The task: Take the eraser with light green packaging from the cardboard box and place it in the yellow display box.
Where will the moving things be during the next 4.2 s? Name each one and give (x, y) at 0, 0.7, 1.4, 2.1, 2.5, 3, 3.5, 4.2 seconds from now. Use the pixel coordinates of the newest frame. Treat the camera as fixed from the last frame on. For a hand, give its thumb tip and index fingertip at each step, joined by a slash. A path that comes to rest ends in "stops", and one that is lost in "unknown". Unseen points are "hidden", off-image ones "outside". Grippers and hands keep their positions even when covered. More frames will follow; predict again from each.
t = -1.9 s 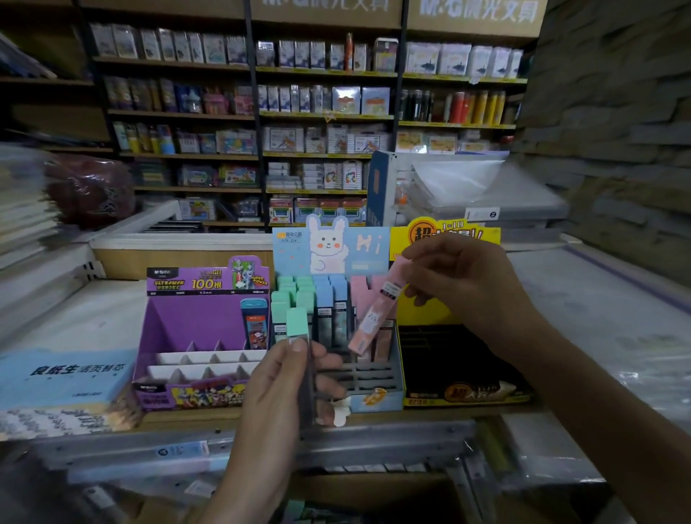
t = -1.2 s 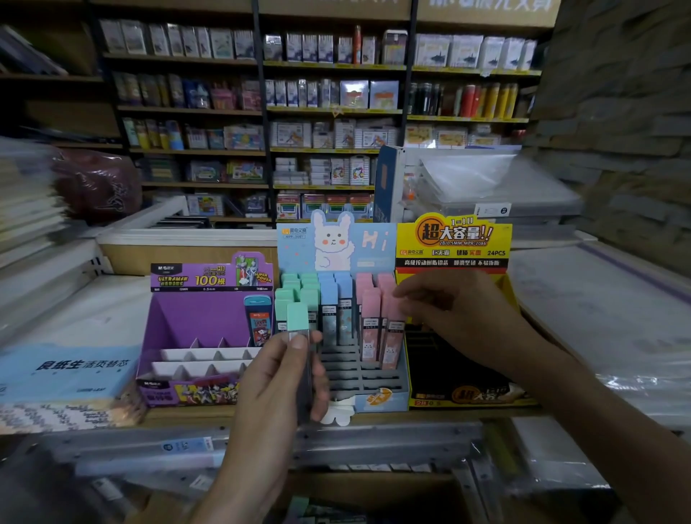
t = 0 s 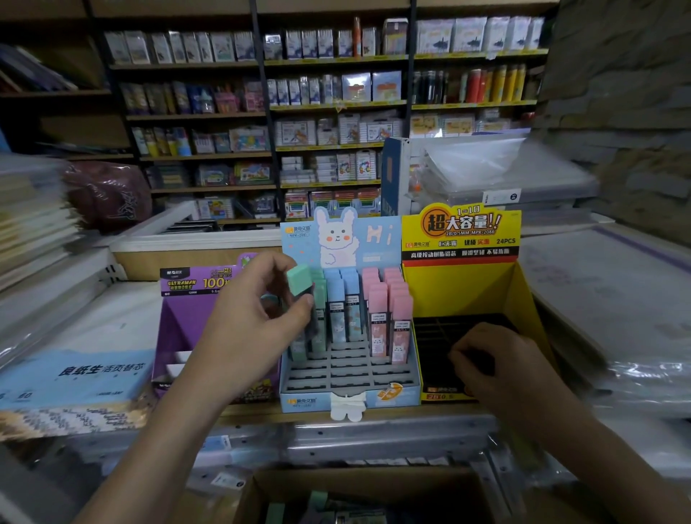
slim green lead case: (303, 297) (316, 308) (314, 324) (316, 321) (316, 331) stops
left hand: (312, 298)/(304, 284) (306, 301)/(319, 292) (321, 316)/(321, 295) (318, 324)/(321, 283) (340, 423)/(342, 418) outside outside outside
right hand: (453, 356)/(453, 366) (453, 356)/(452, 366) (453, 357)/(454, 365) (453, 355)/(451, 363) (462, 432)/(471, 457) outside outside outside

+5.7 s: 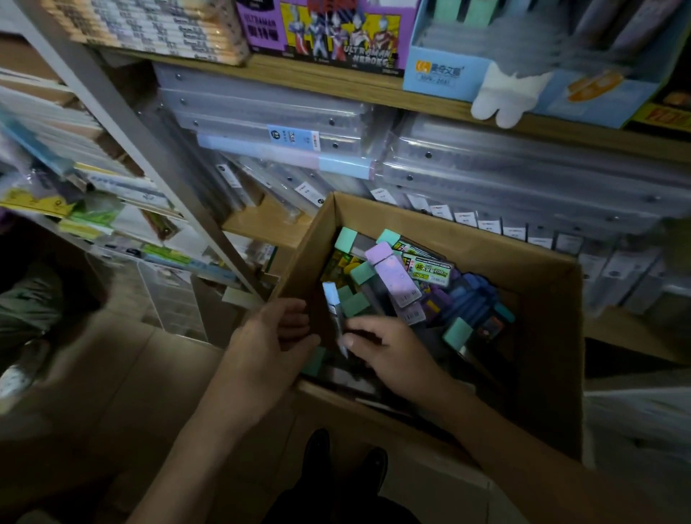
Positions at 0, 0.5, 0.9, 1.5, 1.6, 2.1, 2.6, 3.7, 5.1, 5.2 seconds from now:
slim blue lead case: (336, 317) (323, 312) (330, 296) (363, 308) (363, 306) (343, 307) (333, 297) (345, 310) (363, 190) (363, 156)
wide light green eraser pack: hidden hidden hidden hidden hidden hidden hidden hidden (522, 266) (522, 234)
left hand: (314, 338)/(305, 302) (325, 307)/(327, 304) (336, 311)/(337, 312) (369, 316)/(374, 306) (372, 316)/(378, 305) (349, 322)/(347, 323) (343, 311)/(346, 310) (352, 327)/(356, 319) (370, 178)/(388, 192) (370, 145)/(388, 160)
right hand: (346, 336)/(344, 325) (474, 347)/(450, 318) (490, 345)/(481, 323) (458, 350)/(450, 344) (451, 347)/(439, 326) (442, 350)/(432, 345) (407, 362)/(379, 326) (467, 394)/(454, 345) (518, 271)/(479, 269) (545, 268)/(498, 236)

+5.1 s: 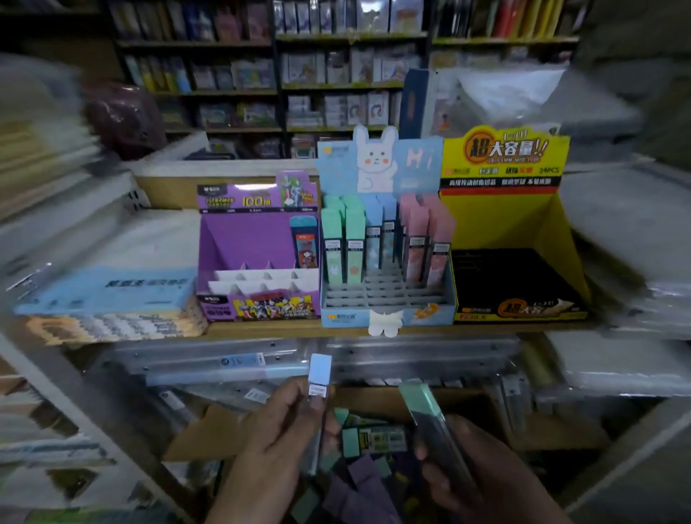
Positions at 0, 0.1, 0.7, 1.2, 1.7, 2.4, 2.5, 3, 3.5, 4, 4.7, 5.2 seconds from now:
slim blue lead case: (315, 411) (312, 392) (372, 264) (392, 221) (403, 217) (398, 223) (398, 223) (399, 231) (393, 234) stops
wide light green eraser pack: (437, 434) (425, 418) (521, 285) (549, 234) (528, 242) (530, 241) (530, 240) (528, 240) (528, 239) (524, 241) (487, 212) (470, 217)
left hand: (318, 399)/(334, 407) (314, 383)/(328, 388) (381, 261)/(370, 269) (397, 222)/(394, 217) (410, 203)/(403, 195) (397, 200)/(405, 186) (397, 199)/(405, 189) (403, 204)/(404, 195) (391, 216)/(392, 206) (398, 254)/(403, 256) (387, 289)/(381, 294) (388, 289)/(383, 294)
right hand: (434, 444)/(414, 441) (442, 449)/(415, 416) (518, 288)/(514, 268) (554, 226)/(549, 205) (526, 236)/(521, 220) (529, 236)/(524, 219) (531, 236)/(523, 219) (529, 235)/(524, 217) (527, 236)/(523, 217) (523, 236)/(520, 219) (503, 204)/(496, 189) (485, 207)/(478, 191)

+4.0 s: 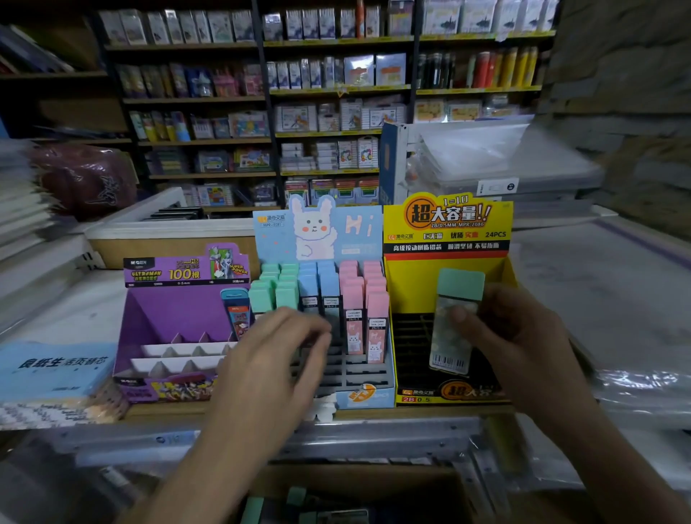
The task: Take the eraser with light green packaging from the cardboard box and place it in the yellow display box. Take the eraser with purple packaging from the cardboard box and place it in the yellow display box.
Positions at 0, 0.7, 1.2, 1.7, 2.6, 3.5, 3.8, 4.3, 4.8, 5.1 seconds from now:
wide light green eraser pack: (456, 321) (425, 283) (414, 285) (406, 288) (408, 279) stops
left hand: (320, 335)/(328, 336) (315, 371)/(316, 371) (317, 371)/(318, 372) (315, 371)/(319, 372) (308, 424)/(316, 424) outside outside outside outside outside
right hand: (458, 313)/(455, 294) (442, 274)/(435, 257) (429, 273)/(421, 256) (420, 280)/(419, 269) (452, 363)/(446, 356) outside outside outside outside outside

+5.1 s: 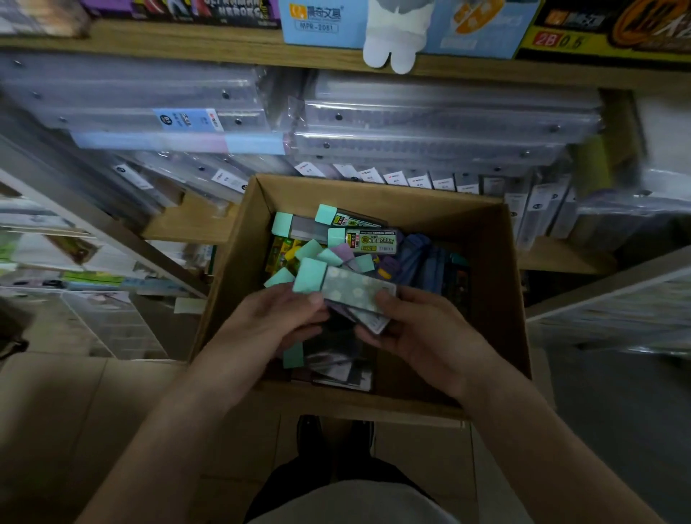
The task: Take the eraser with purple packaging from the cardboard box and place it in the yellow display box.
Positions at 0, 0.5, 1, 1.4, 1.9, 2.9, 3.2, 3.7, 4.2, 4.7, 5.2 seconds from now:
wide light green eraser pack: (345, 286) (218, 285) (222, 288) (236, 294) (258, 282) (254, 10) outside outside outside outside outside
wide light green eraser pack: (358, 316) (242, 325) (232, 335) (231, 336) (233, 311) (213, 72) (214, 32) (258, 9) (263, 6) outside outside
slim pink lead case: hidden hidden hidden (313, 374) (378, 285) outside outside outside outside outside outside
left hand: (320, 301)/(317, 293) (242, 286)/(258, 281) (242, 294)/(258, 292) (253, 294)/(269, 296) (275, 282)/(294, 282) (289, 29)/(317, 60) outside/(312, 23) outside outside/(362, 6) outside outside
right hand: (374, 298)/(361, 293) (325, 355)/(314, 365) (325, 376)/(310, 382) (318, 367)/(315, 367) (390, 261)/(371, 247) unknown

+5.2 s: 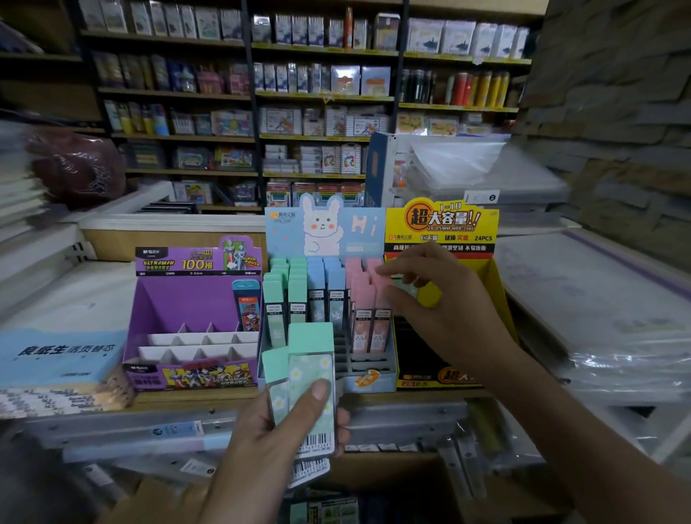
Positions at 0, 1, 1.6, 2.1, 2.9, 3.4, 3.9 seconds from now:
wide light green eraser pack: (312, 389) (468, 273) (430, 279) (425, 281) (424, 283) (422, 285) (455, 267)
wide light green eraser pack: (280, 408) (373, 368) (359, 364) (363, 359) (354, 364) (374, 347) (432, 256)
left hand: (324, 389)/(331, 384) (383, 336)/(403, 360) (358, 339)/(372, 334) (367, 334)/(375, 320) (356, 339)/(369, 325) (380, 334)/(383, 314) (440, 250)/(432, 229)
right hand: (387, 291)/(380, 273) (478, 244)/(478, 245) (435, 261)/(438, 256) (427, 262)/(430, 259) (428, 265)/(428, 258) (432, 269)/(418, 259) (558, 284)/(561, 288)

